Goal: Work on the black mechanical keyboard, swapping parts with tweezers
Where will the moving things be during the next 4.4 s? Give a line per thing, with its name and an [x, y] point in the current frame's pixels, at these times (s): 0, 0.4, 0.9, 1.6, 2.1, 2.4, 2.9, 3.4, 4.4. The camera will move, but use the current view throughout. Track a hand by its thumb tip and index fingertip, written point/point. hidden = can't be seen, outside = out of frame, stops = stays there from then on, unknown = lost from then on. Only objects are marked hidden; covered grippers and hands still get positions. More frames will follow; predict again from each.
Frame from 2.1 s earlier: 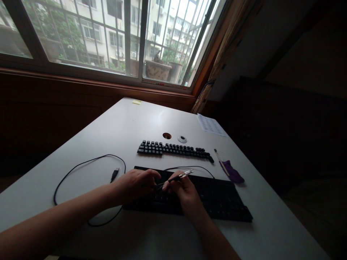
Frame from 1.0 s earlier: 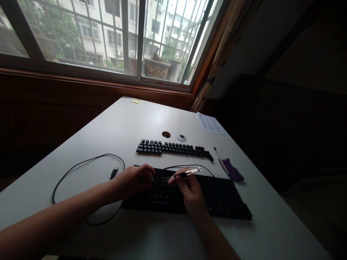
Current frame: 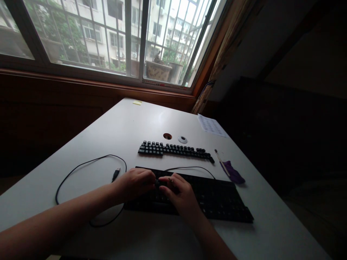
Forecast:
wire keycap puller with black handle: [172, 185] [173, 184] [174, 185] [175, 186] [183, 175] [181, 161] [173, 157] [178, 161] [175, 160]
black keycap: [157, 183] [158, 184] [159, 184] [159, 184] [169, 172] [170, 160] [166, 156] [166, 157] [165, 154]
left hand: [153, 183]/[152, 183] [155, 187]/[156, 186] [155, 186]/[155, 186] [156, 186]/[155, 186] [149, 175]/[153, 176] [139, 166]/[147, 167] [138, 165]/[145, 168] stops
right hand: [161, 186]/[160, 181] [161, 187]/[160, 184] [161, 187]/[160, 184] [161, 188]/[160, 185] [172, 174]/[171, 172] [172, 161]/[171, 160] [168, 158]/[167, 156] [172, 158]/[168, 156] [169, 157]/[165, 155]

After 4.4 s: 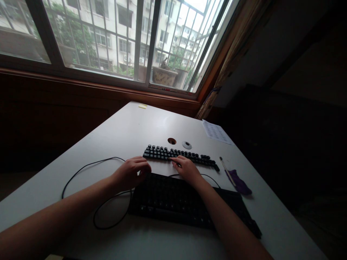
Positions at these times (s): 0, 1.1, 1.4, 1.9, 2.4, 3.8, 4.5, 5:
wire keycap puller with black handle: [179, 165] [199, 182] [194, 189] [194, 192] [202, 188] [176, 175] [187, 172] [174, 182]
left hand: [145, 171]/[149, 175] [148, 177]/[155, 178] [152, 190]/[163, 183] [152, 190]/[163, 183] [152, 189]/[162, 183] [156, 188]/[159, 178] [154, 183]/[156, 173] [154, 180]/[153, 176]
right hand: [173, 163]/[169, 160] [193, 183]/[190, 185] [186, 192]/[186, 195] [186, 193]/[185, 196] [196, 187]/[194, 190] [171, 174]/[169, 177] [181, 170]/[179, 174] [163, 181]/[161, 177]

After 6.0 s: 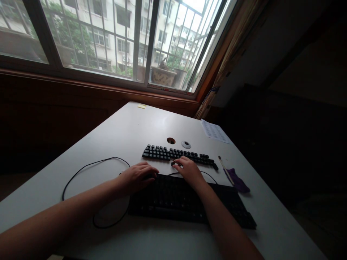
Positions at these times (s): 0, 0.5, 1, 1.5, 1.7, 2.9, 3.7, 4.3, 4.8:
wire keycap puller with black handle: [181, 166] [180, 169] [180, 168] [181, 167] [180, 167] [179, 167] [194, 159] [200, 187] [193, 190]
right hand: [175, 165]/[173, 163] [177, 167]/[173, 164] [176, 168]/[172, 162] [178, 167]/[173, 161] [177, 167]/[173, 161] [176, 168]/[172, 159] [191, 159]/[187, 159] [194, 189]/[192, 189] [186, 193]/[185, 196]

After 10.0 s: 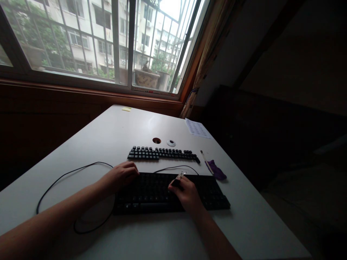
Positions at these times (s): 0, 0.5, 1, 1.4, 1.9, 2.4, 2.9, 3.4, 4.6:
wire keycap puller with black handle: [176, 182] [181, 176] [172, 173] [162, 177] [163, 180] [161, 178] [171, 174] [172, 177] [169, 187]
black keycap: hidden hidden hidden [148, 185] [147, 185] [147, 188] [144, 181] [143, 179] [144, 183]
left hand: [137, 174]/[138, 176] [137, 174]/[138, 176] [143, 183]/[148, 178] [146, 188]/[149, 184] [145, 188]/[147, 184] [145, 192]/[147, 188] [142, 184]/[145, 176] [141, 180]/[143, 174] [143, 184]/[144, 179]
right hand: [170, 185]/[171, 188] [174, 180]/[175, 183] [164, 178]/[165, 178] [151, 183]/[152, 182] [151, 186]/[152, 184] [153, 185]/[153, 183] [164, 176]/[164, 177] [166, 180]/[163, 181] [160, 183]/[154, 183]

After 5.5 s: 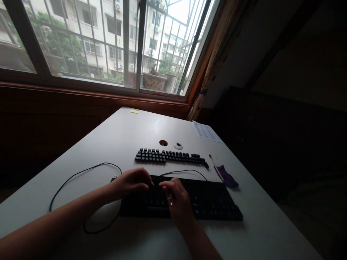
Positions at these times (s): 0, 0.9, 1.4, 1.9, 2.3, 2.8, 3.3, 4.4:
wire keycap puller with black handle: [169, 195] [164, 206] [166, 208] [166, 208] [166, 208] [166, 209] [167, 208] [177, 163]
black keycap: [151, 187] [149, 192] [151, 193] [151, 194] [151, 194] [150, 194] [151, 193] [169, 163]
left hand: [149, 189]/[150, 183] [149, 196]/[150, 187] [149, 192]/[150, 191] [149, 194]/[149, 193] [149, 193]/[149, 193] [149, 193]/[150, 193] [149, 192]/[151, 193] [145, 187]/[149, 187]
right hand: [166, 188]/[160, 187] [155, 198]/[150, 191] [156, 198]/[152, 191] [157, 197]/[152, 192] [157, 197]/[152, 191] [158, 197]/[152, 192] [159, 196]/[153, 191] [172, 164]/[171, 159]

